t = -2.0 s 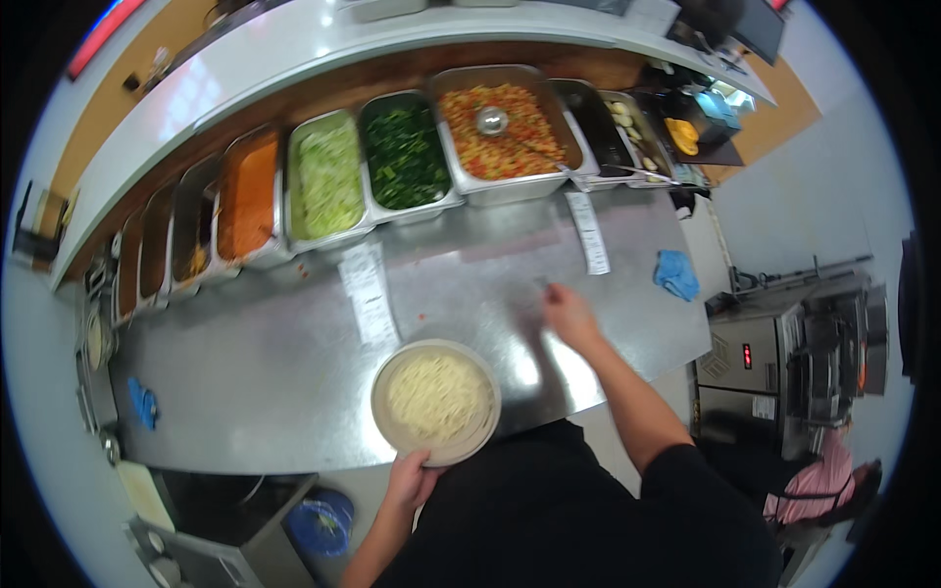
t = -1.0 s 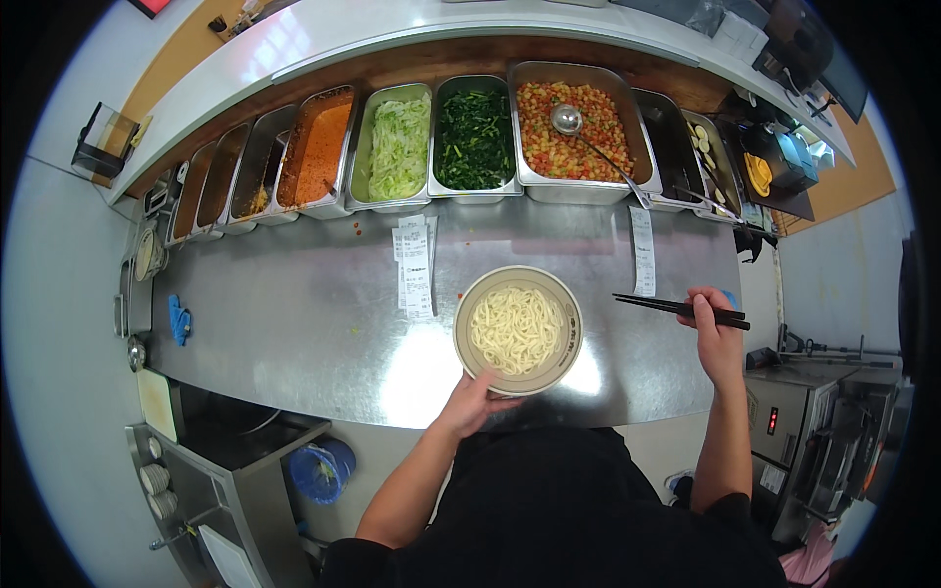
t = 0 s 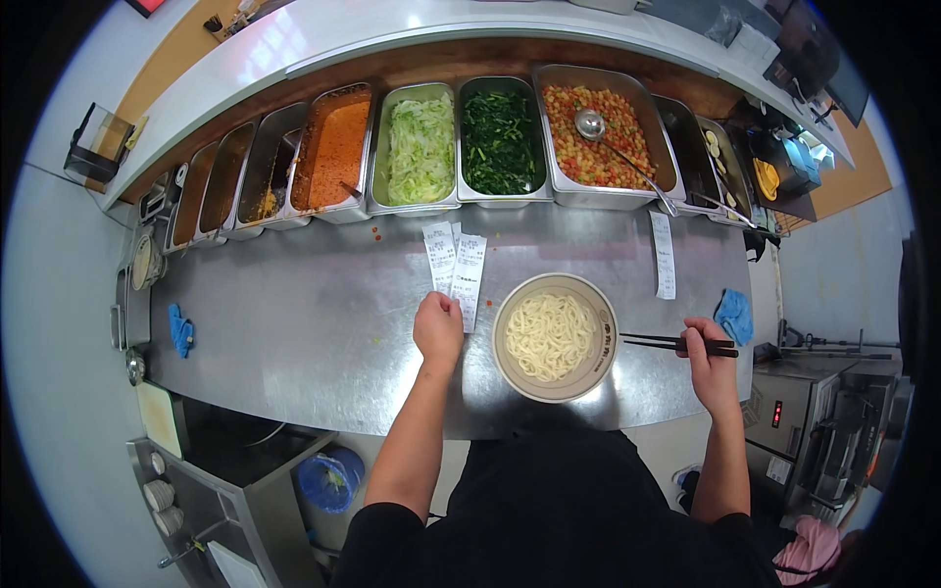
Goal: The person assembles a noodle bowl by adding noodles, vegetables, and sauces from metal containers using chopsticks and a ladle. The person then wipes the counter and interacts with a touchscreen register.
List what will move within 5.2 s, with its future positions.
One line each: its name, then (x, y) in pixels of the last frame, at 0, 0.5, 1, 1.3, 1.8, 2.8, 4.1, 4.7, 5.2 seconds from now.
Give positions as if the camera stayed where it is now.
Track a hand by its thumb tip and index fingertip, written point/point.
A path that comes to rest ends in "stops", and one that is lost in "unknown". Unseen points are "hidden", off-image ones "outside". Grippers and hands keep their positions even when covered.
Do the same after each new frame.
beige noodle bowl: (554, 337) (554, 337) (554, 337) (554, 337) (552, 337) (554, 260) (563, 252) (538, 330) (422, 392)
pair of long black chopsticks: (678, 344) (675, 344) (675, 343) (672, 342) (744, 271) hidden (650, 343) (657, 276) (597, 311)
steel vegetable ladle: (625, 159) (625, 159) (625, 159) (625, 159) (625, 159) (603, 150) (583, 255) (625, 174) (609, 156)
left hand: (459, 305)/(448, 308) (459, 305)/(448, 307) (443, 296)/(441, 304) (442, 296)/(440, 304) (519, 369)/(520, 351) (524, 295)/(528, 283) (544, 297)/(535, 274) (509, 374)/(509, 344) (418, 437)/(419, 411)
right hand: (689, 332)/(685, 326) (686, 331)/(682, 325) (685, 330)/(680, 326) (680, 329)/(677, 324) (740, 240)/(732, 234) (636, 173)/(634, 175) (618, 330)/(616, 316) (651, 205)/(638, 211) (588, 280)/(592, 289)

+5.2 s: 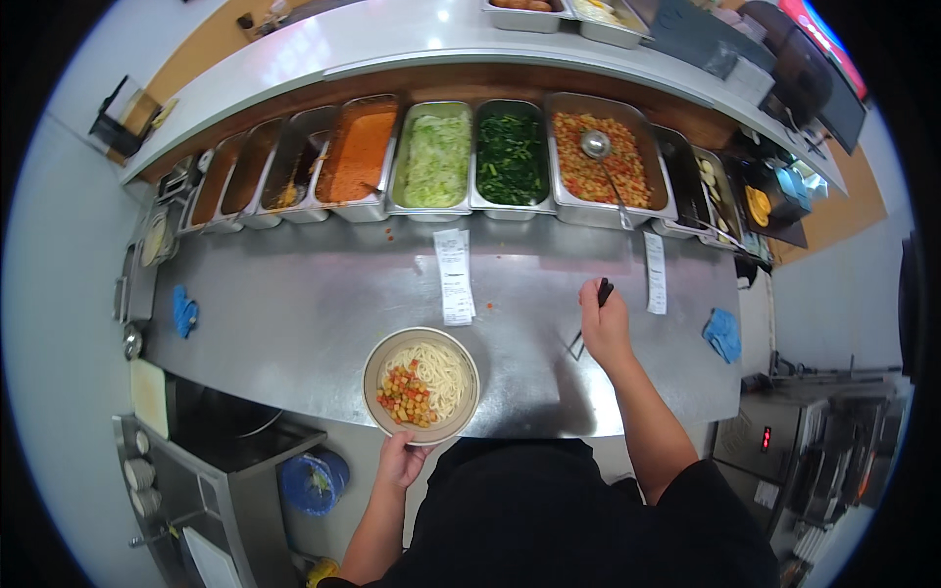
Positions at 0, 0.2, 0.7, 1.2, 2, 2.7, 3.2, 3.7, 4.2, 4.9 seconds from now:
beige noodle bowl: (421, 385) (398, 368) (403, 287) (409, 278) (405, 277) (411, 274) (414, 275) (418, 271) (426, 266) (427, 265)
pair of long black chopsticks: (591, 316) (571, 315) (559, 193) (548, 194) (560, 193) (564, 217) (539, 194) (567, 213) (576, 219) (540, 238)
left hand: (412, 432)/(414, 408) (391, 414)/(400, 396) (392, 327)/(403, 312) (392, 317)/(402, 299) (358, 294)/(390, 296) (364, 292)/(395, 293) (365, 292)/(398, 295) (371, 291)/(402, 292) (382, 284)/(408, 283) (382, 283)/(411, 285)
right hand: (584, 286)/(587, 296) (568, 280)/(575, 289) (557, 169)/(557, 172) (553, 174)/(550, 185) (562, 173)/(557, 182) (591, 205)/(575, 212) (554, 178)/(544, 189) (599, 201)/(580, 208) (609, 210)/(591, 215) (580, 228)/(561, 234)

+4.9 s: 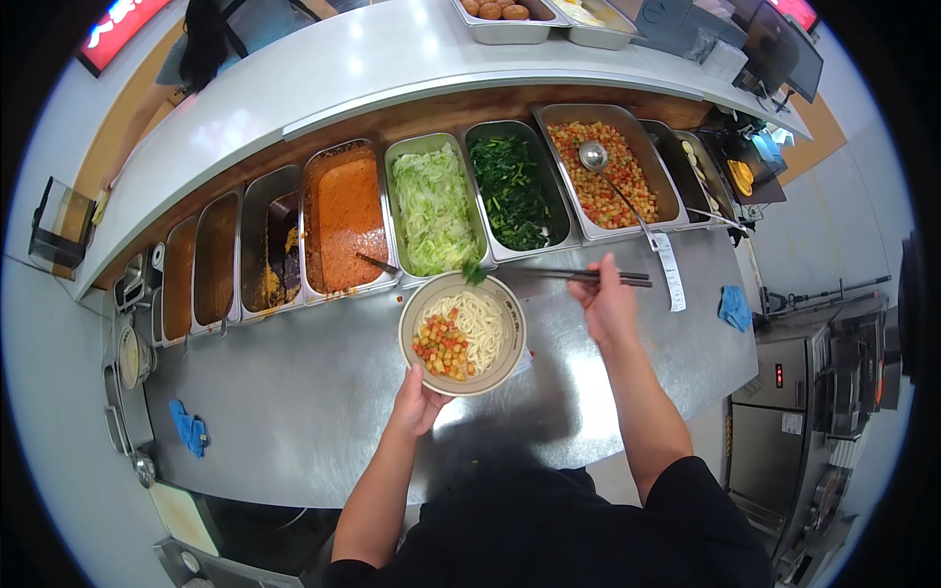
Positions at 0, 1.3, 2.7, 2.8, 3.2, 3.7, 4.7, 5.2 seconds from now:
beige noodle bowl: (462, 332) (443, 343) (443, 337) (441, 332) (441, 335) (434, 333) (311, 392) (305, 390)
pair of long black chopsticks: (570, 275) (473, 238) (502, 231) (508, 225) (537, 222) (531, 336) (306, 354) (338, 318)
left hand: (414, 360)/(440, 349) (403, 376)/(424, 364) (404, 365)/(427, 354) (402, 363)/(424, 350) (402, 364)/(426, 354) (406, 372)/(419, 356) (298, 432)/(303, 410) (291, 429)/(293, 407)
right hand: (609, 257)/(591, 267) (474, 219)/(470, 230) (532, 209)/(520, 224) (540, 201)/(528, 214) (583, 199)/(562, 212) (533, 318)/(528, 329) (298, 309)/(303, 333) (297, 270)/(314, 268)

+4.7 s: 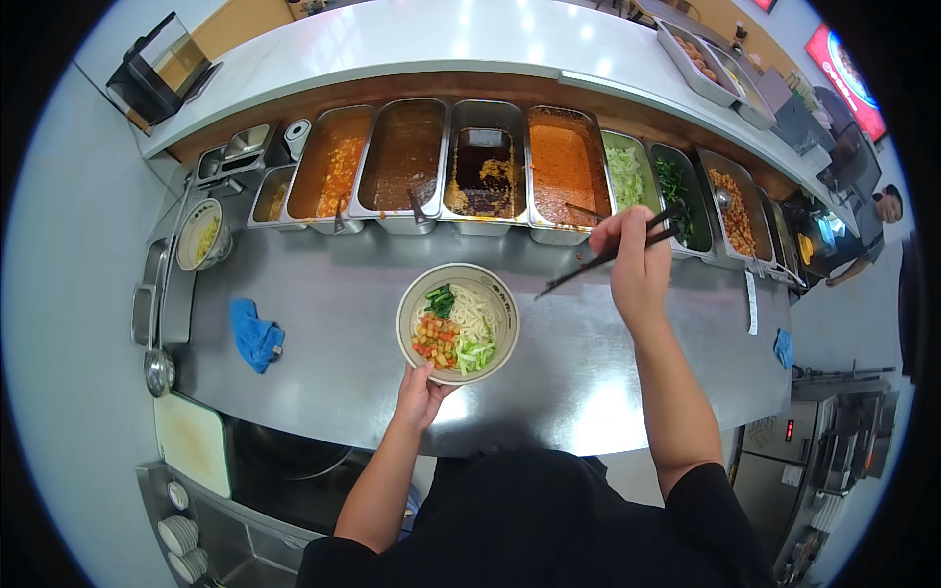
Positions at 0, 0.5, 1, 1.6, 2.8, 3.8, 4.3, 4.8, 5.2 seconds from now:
beige noodle bowl: (457, 323) (450, 320) (386, 315) (390, 292) (390, 280) (350, 285) stops
pair of long black chopsticks: (609, 253) (601, 240) (417, 173) (505, 256) (513, 284) (358, 188) (409, 245) (418, 262) (425, 315)
steel tomato-sauce ladle: (338, 216) (338, 216) (338, 216) (338, 216) (338, 216) (351, 210) (337, 206) (327, 212) (346, 271)
left hand: (430, 363)/(433, 343) (421, 359)/(421, 337) (390, 365)/(390, 349) (367, 328)/(390, 314) (378, 321)/(390, 306) (338, 324)/(352, 310) stops
right hand: (636, 210)/(609, 234) (574, 186)/(576, 192) (422, 198)/(427, 199) (469, 215)/(472, 225) (482, 246)/(481, 260) (351, 212)/(360, 216) (370, 220)/(374, 227) (386, 243)/(389, 254) (404, 319)/(411, 319)

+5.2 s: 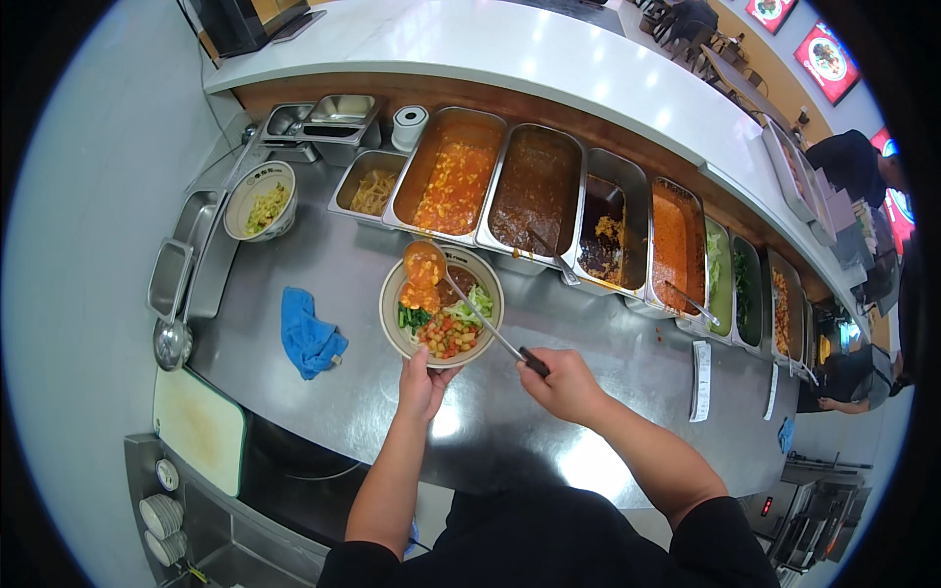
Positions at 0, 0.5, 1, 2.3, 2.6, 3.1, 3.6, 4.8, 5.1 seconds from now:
beige noodle bowl: (441, 306) (439, 306) (479, 343) (568, 340) stops
pair of long black chopsticks: (547, 372) (535, 317) (641, 286) (707, 376) (700, 376) (702, 373) (666, 286) (677, 333) (679, 357)
steel tomato-sauce ladle: (473, 307) (471, 230) (477, 243) stops
small steel chili ladle: (692, 301) (692, 301) (692, 301) (683, 298) (679, 300) (694, 293) (621, 253) (631, 288) (634, 292)
left hand: (425, 346)/(430, 329) (423, 346)/(435, 332) (453, 380)/(464, 366) (540, 370)/(546, 353) stops
right hand: (525, 371)/(529, 372) (505, 272)/(501, 285) (621, 280)/(630, 285) (682, 356)/(684, 355) (677, 357)/(680, 353) (699, 336)/(697, 343) (636, 282)/(633, 276) (653, 311)/(659, 319) (665, 323)/(674, 331)

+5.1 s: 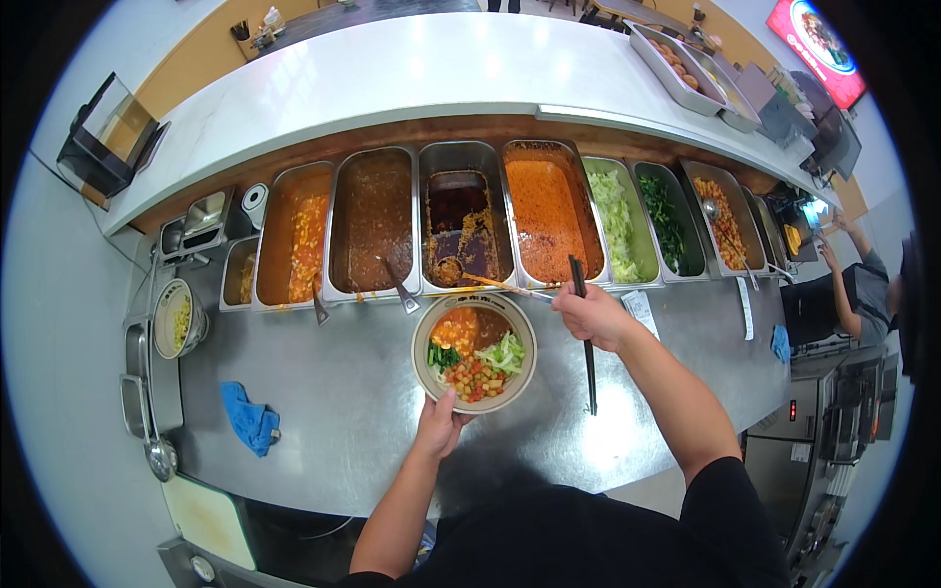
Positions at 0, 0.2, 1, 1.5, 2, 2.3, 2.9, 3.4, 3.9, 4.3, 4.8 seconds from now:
beige noodle bowl: (473, 351) (473, 353) (474, 348) (478, 346) (496, 347) (524, 344) stops
pair of long black chopsticks: (585, 334) (607, 357) (601, 400) (578, 309) (623, 335) (631, 259) (637, 289) (641, 320) (641, 348) (653, 379) (655, 379)
small steel chili ladle: (500, 285) (515, 322) (525, 340) (493, 283) (554, 251) (585, 237) (580, 267) (581, 276) (585, 278) (592, 346) (591, 331)
left hand: (450, 387)/(455, 372) (451, 386)/(456, 371) (453, 385)/(452, 368) (458, 384)/(456, 365) (477, 385)/(474, 362) (503, 380)/(502, 361) (506, 371)/(516, 360) (501, 372)/(515, 363) (505, 373)/(511, 358) stops
right hand: (556, 302)/(570, 307) (577, 344)/(588, 350) (579, 375)/(587, 384) (541, 316)/(542, 313) (610, 286)/(616, 298) (617, 258)/(623, 259) (603, 267)/(613, 274) (616, 293)/(621, 304) (628, 302)/(629, 308) (634, 375)/(636, 373) (633, 372)/(635, 372)

